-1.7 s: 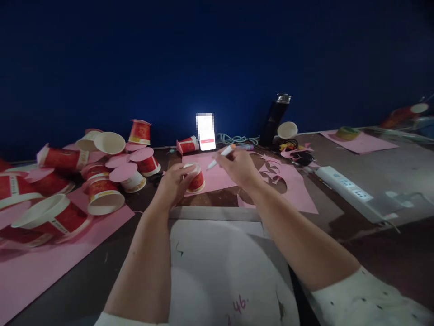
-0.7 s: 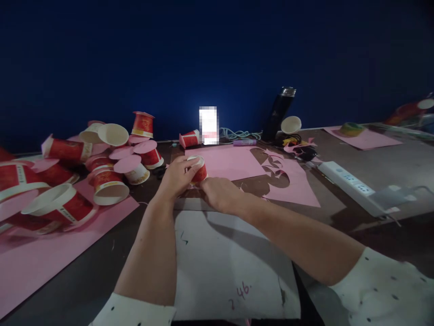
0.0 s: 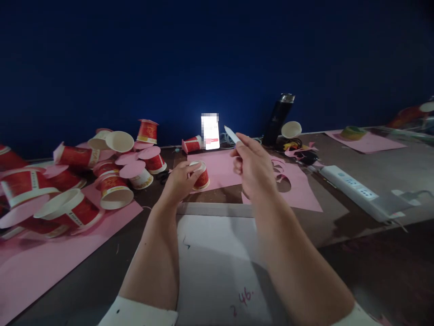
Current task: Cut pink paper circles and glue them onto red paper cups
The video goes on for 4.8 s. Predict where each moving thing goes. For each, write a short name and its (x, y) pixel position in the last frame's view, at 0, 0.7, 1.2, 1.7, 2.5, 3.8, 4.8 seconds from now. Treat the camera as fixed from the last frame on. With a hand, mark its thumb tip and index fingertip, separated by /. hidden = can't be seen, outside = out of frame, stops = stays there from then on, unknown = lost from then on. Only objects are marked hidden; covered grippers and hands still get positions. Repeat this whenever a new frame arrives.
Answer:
red paper cup: (199, 176) (151, 156) (175, 163) (180, 165) (181, 164) (182, 165) (171, 157)
white marker pen: (234, 138) (228, 158) (206, 176) (202, 181) (200, 182) (198, 184) (227, 160)
left hand: (202, 170)/(203, 165) (161, 157)/(136, 147) (180, 163)/(168, 152) (184, 165)/(176, 154) (185, 166)/(175, 154) (185, 165)/(176, 154) (170, 157)/(156, 149)
right hand: (236, 147)/(231, 138) (229, 161)/(229, 157) (207, 176)/(203, 174) (202, 180)/(199, 178) (199, 182)/(198, 180) (198, 184)/(196, 183) (231, 159)/(232, 158)

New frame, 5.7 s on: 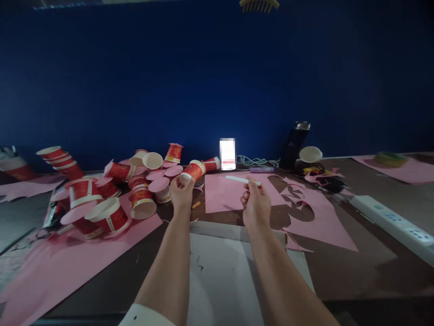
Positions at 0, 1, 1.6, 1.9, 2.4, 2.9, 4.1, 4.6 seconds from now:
red paper cup: (193, 172) (202, 181) (202, 181) (202, 181) (202, 181) (202, 181) (341, 203) (289, 171)
white marker pen: (242, 180) (238, 179) (235, 182) (233, 183) (230, 185) (232, 187) (196, 185) (209, 189)
orange marker cap: (196, 206) hidden (204, 189) (210, 189) (209, 189) (217, 193) hidden (205, 200)
left hand: (192, 177)/(183, 175) (199, 201)/(198, 201) (203, 194)/(203, 193) (208, 192)/(211, 190) (208, 191)/(211, 187) (220, 195)/(221, 194) (196, 189)/(189, 184) (186, 194)/(183, 191)
right hand: (249, 177)/(248, 180) (246, 177)/(245, 181) (241, 180)/(241, 182) (241, 180)/(241, 187) (236, 181)/(236, 190) (238, 181)/(236, 189) (326, 202)/(363, 200) (282, 177)/(295, 166)

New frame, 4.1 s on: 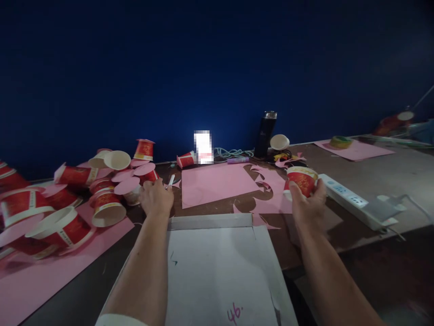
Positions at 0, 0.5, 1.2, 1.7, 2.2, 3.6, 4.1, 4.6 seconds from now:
red paper cup: (301, 182) (258, 158) (264, 165) stops
white marker pen: (171, 182) (185, 184) (185, 184) (185, 184) hidden (170, 182) (175, 181) (175, 181)
black-handled scissors: (156, 189) (156, 189) (158, 188) (153, 185) (143, 182) (201, 174) (198, 176) (201, 173)
left hand: (170, 185)/(162, 181) (160, 192)/(157, 189) (174, 195)/(162, 194) (170, 185)/(164, 189) (167, 173)/(171, 177) (179, 190)/(180, 193) unknown
right hand: (289, 183)/(317, 178) (253, 164)/(264, 153) (257, 159)/(270, 145) (189, 176)/(191, 173) (184, 181)/(185, 178) (204, 177)/(211, 168) (202, 179)/(209, 169) (202, 179)/(206, 172)

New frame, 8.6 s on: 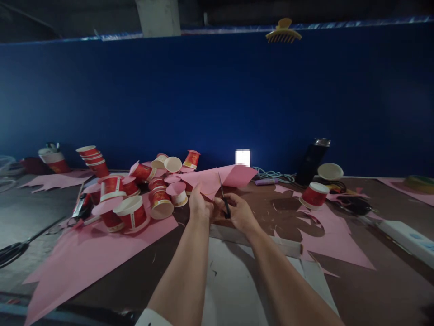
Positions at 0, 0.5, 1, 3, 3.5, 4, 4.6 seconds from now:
black-handled scissors: (224, 197) (224, 197) (225, 196) (230, 199) (232, 199) (234, 201) (238, 203)
right hand: (215, 200)/(218, 200) (215, 200)/(219, 200) (217, 199)/(219, 199) (221, 203)/(224, 203) (224, 203)/(224, 202) (226, 205)/(226, 205) (229, 203)/(231, 207)

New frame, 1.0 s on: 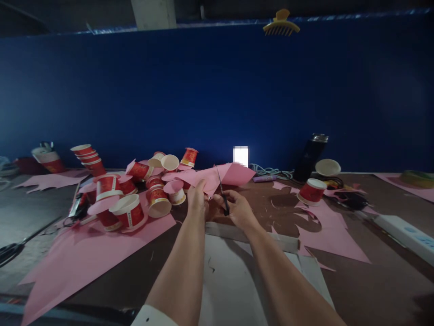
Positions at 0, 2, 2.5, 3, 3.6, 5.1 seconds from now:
black-handled scissors: (222, 193) (227, 197) (229, 197) (232, 199) (236, 201) (239, 201)
left hand: (206, 177)/(204, 182) (209, 181)/(207, 182) (209, 181)/(206, 180) (211, 181)/(207, 180) (217, 184)/(212, 182) (216, 183)/(211, 180)
right hand: (214, 196)/(217, 196) (219, 200)/(221, 200) (221, 200)/(222, 199) (223, 203)/(224, 202) (226, 200)/(228, 204) (230, 204)/(229, 203)

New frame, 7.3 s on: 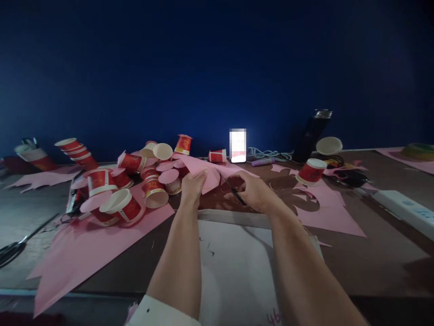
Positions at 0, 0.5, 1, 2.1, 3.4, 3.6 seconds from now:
pink paper sheet: hidden hidden (208, 170) (208, 169) (216, 172) (217, 172)
right hand: (226, 196)/(231, 183) (227, 198)/(235, 182) (225, 197)/(235, 177) (228, 197)/(234, 173) (227, 191)/(230, 200) (226, 194)/(230, 192)

